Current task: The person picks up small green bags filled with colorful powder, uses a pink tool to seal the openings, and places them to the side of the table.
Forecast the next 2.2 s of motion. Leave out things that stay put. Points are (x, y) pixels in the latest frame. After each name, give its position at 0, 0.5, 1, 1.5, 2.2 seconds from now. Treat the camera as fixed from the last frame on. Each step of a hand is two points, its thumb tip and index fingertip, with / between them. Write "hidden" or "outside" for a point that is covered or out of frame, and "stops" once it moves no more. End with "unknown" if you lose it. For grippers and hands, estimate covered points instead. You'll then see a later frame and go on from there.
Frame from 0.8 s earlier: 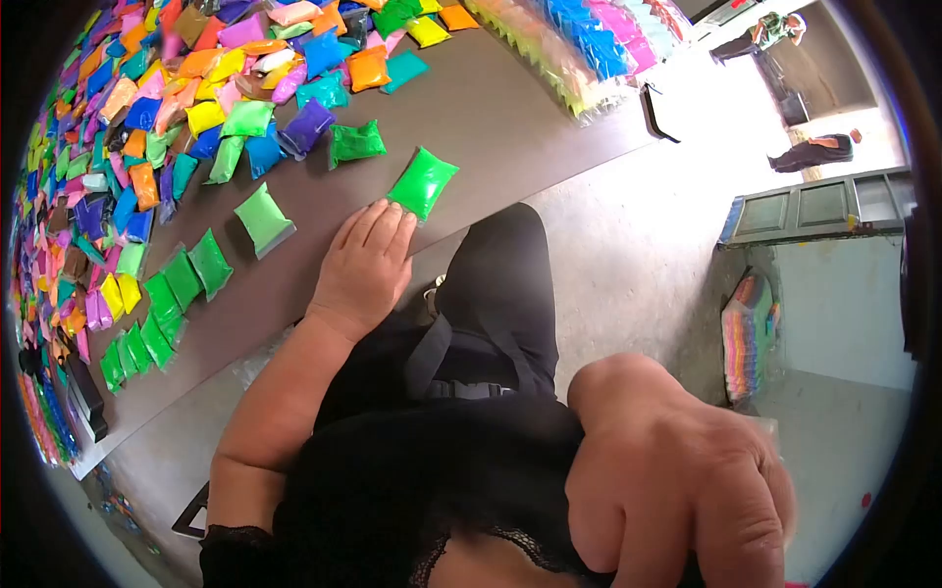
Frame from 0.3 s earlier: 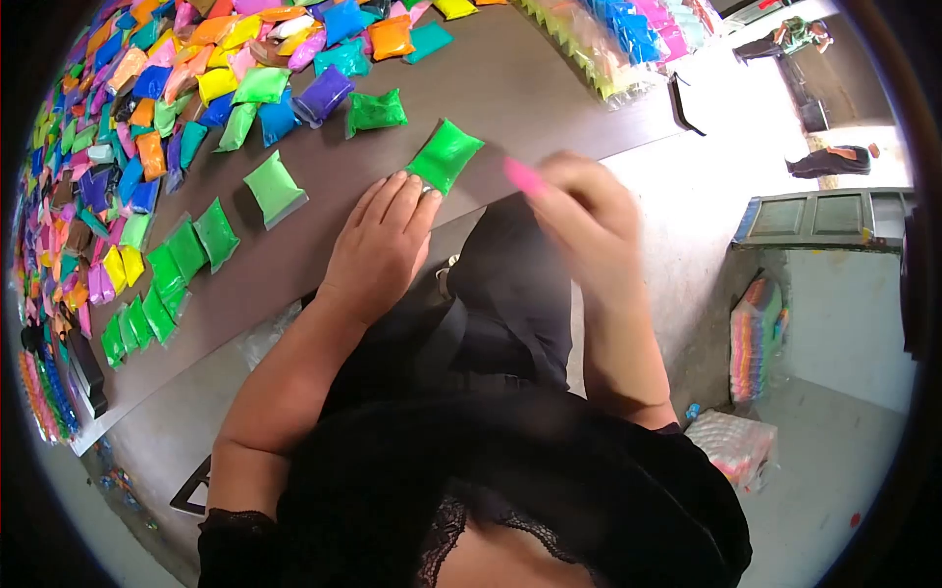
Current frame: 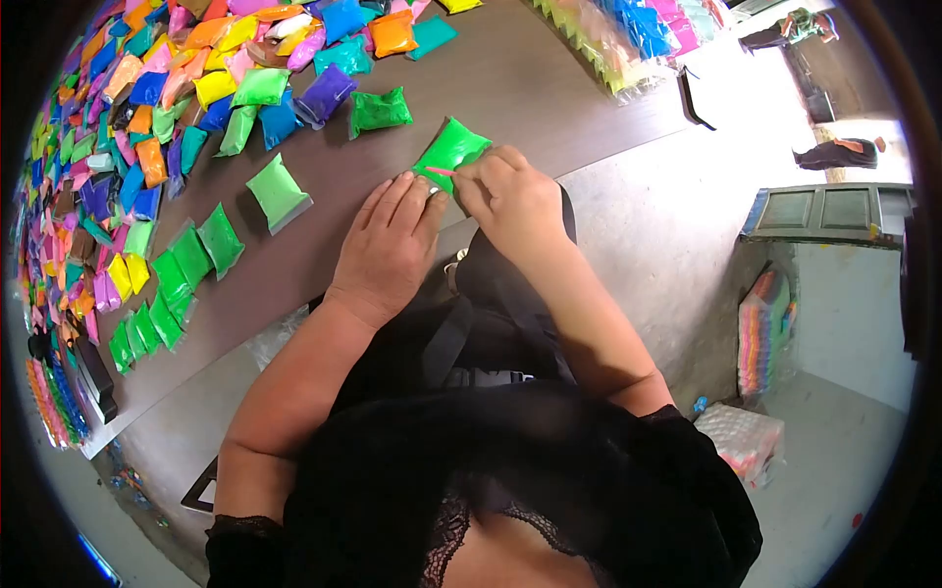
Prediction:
bright green powder bag: (452, 153) (452, 153) (447, 157) (458, 158) (469, 117)
small pink tool: (446, 173) (433, 169) (469, 126) (514, 93) (534, 103)
left hand: (428, 234)/(441, 195) (427, 233)/(443, 195) (429, 234)/(443, 196) (459, 184)/(461, 137) (461, 130)/(473, 104)
right hand: (462, 178)/(470, 178) (452, 170)/(458, 169) (481, 127)/(484, 129) (521, 106)/(527, 102) (492, 105)/(488, 89)

